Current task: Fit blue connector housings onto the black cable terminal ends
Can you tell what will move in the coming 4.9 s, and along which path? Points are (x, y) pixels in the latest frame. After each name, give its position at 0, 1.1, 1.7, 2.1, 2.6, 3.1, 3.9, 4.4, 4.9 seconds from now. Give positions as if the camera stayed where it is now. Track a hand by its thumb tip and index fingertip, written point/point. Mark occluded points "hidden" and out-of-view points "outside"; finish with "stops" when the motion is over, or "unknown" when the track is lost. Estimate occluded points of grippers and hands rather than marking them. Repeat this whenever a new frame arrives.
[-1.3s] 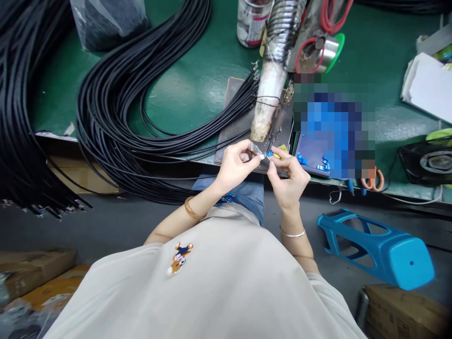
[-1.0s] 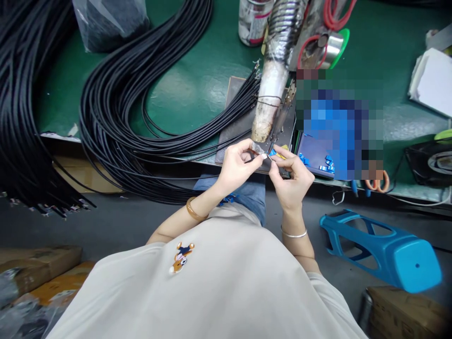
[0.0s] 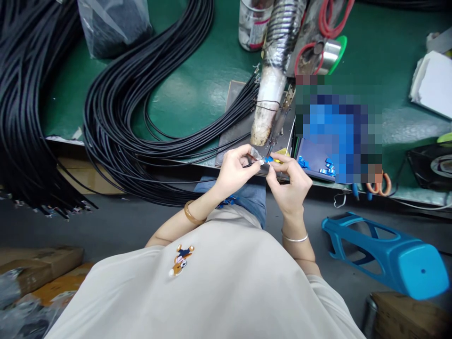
black cable with terminal end: (253, 159) (251, 169) (253, 168) (254, 166) (256, 159) (258, 157) (257, 158) (258, 158) (255, 167)
blue connector housing: (268, 160) (264, 174) (267, 172) (269, 168) (271, 161) (272, 159) (272, 160) (272, 160) (269, 170)
left hand: (263, 163)/(260, 162) (260, 174)/(256, 175) (265, 176)/(258, 172) (266, 171)/(260, 174) (267, 164)/(264, 165) (271, 163)/(265, 161) (272, 164)/(265, 163) (271, 164)/(265, 163) (266, 175)/(260, 176)
right hand: (271, 168)/(271, 172) (268, 174)/(266, 177) (271, 172)/(274, 174) (293, 173)/(295, 170) (273, 170)/(273, 172) (274, 169)/(274, 172) (273, 170)/(273, 174) (274, 170)/(274, 174) (276, 174)/(277, 176)

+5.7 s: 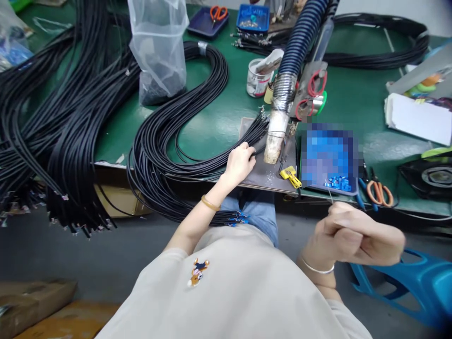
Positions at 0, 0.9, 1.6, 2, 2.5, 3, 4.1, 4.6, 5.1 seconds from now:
black cable with terminal end: hidden (269, 188) (270, 188) (270, 189) (274, 199) (288, 232) (269, 187) (270, 192) (273, 198)
thin solder wire: (330, 193) (299, 164) (288, 166) (288, 166) (288, 170) (320, 187) (296, 162) (293, 164) (292, 172)
left hand: (251, 156)/(254, 156) (277, 191)/(277, 190) (277, 189)/(270, 195) (277, 190)/(270, 196) (280, 205)/(274, 205) (288, 236)/(289, 241) (282, 188)/(271, 192) (275, 192)/(269, 197) (228, 163)/(222, 152)
right hand: (339, 229)/(322, 217) (298, 182)/(293, 185) (278, 185)/(276, 185) (279, 187)/(277, 188) (279, 197)/(279, 200) (341, 189)/(328, 192) (278, 189)/(275, 189) (277, 192)/(276, 195) (281, 195)/(282, 197)

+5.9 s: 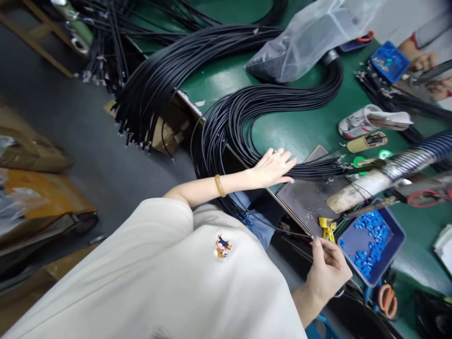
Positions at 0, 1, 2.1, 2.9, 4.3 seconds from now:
clear plastic bag of black parts: (311, 40) (311, 40) (311, 40) (311, 40) (300, 43)
left hand: (290, 176)/(293, 157) (308, 198)/(305, 193) (324, 249)/(312, 240) (293, 113)/(296, 86) (293, 99)/(277, 87)
right hand: (314, 238)/(316, 240) (316, 238)/(312, 240) (317, 238)/(315, 238) (308, 240)/(305, 240) (310, 242)/(305, 242)

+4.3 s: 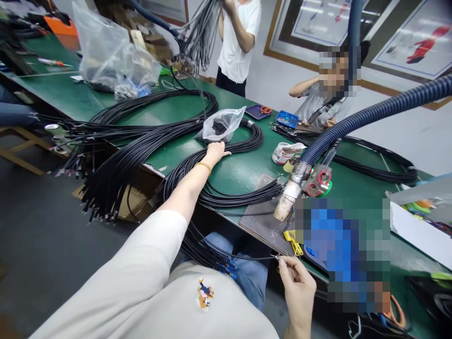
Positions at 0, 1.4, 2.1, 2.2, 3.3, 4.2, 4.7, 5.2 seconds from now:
black cable with terminal end: (270, 257) (271, 251) (271, 239) (272, 240) (268, 245) (275, 237) (276, 233) (278, 229)
blue connector housing: hidden hidden hidden hidden (339, 258) (288, 245) (282, 237) (285, 233)
thin solder wire: hidden (298, 227) (287, 227) (288, 227) hidden (294, 228) (299, 223) (305, 220)
clear plastic bag of black parts: (222, 125) (229, 139) stops
left hand: (234, 151)/(222, 146) (256, 206)/(254, 205) (282, 244)/(272, 243) (282, 243)/(271, 242) (277, 249)/(270, 248) (284, 244)/(275, 243) (282, 237)/(273, 242) (284, 234)/(277, 238)
right hand: (279, 260)/(279, 263) (281, 252)/(277, 257) (278, 246)/(276, 251) (280, 247)/(276, 250) (340, 260)/(341, 265) (287, 248)/(289, 251) (286, 247)/(285, 248) (286, 245)/(284, 249)

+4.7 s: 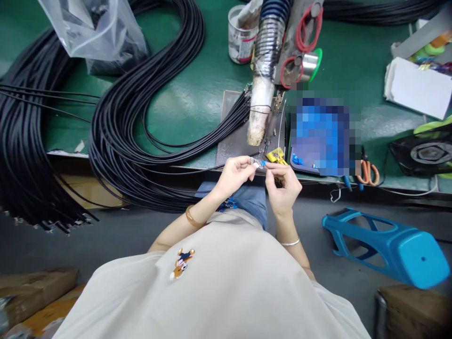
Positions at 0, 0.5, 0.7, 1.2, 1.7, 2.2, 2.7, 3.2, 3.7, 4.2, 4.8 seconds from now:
black cable with terminal end: (254, 164) (256, 158) (256, 157) (255, 155) (255, 156) (255, 158) (254, 164) (257, 160) (255, 157) (257, 160) (255, 173)
blue connector housing: (263, 164) (265, 159) (266, 158) (267, 155) (269, 155) (264, 159) (263, 169) (266, 160) (267, 157) (267, 161) (262, 175)
left hand: (262, 165)/(253, 174) (263, 160)/(257, 168) (265, 159)/(257, 168) (267, 156)/(258, 165) (264, 160)/(259, 165) (261, 162)/(257, 167) (262, 169)/(256, 171) (261, 164)/(256, 169) (264, 160)/(258, 165) (263, 165)/(258, 168) (266, 178)/(257, 182)

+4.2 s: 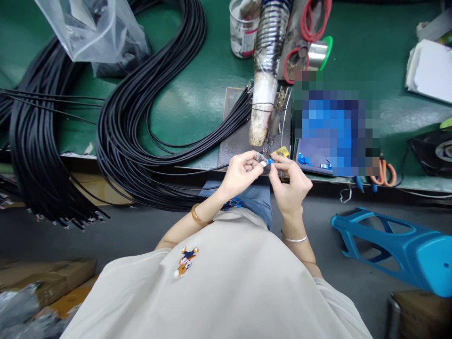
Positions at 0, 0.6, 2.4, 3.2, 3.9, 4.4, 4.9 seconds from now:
black cable with terminal end: (259, 160) (258, 174) hidden (255, 178) (255, 170) (257, 165) (259, 158)
blue connector housing: (270, 161) (265, 177) hidden (263, 179) (266, 172) (269, 166) (271, 157)
thin solder wire: (282, 134) hidden hidden (276, 150) (276, 147) (288, 141) (290, 133)
left hand: (266, 166)/(261, 168) (269, 180)/(259, 183) (22, 114)/(34, 111) (265, 182)/(257, 180) (266, 173)/(257, 180) (270, 167)/(260, 174) (271, 159)/(264, 166)
right hand: (272, 167)/(270, 168) (271, 179)/(267, 177) unknown

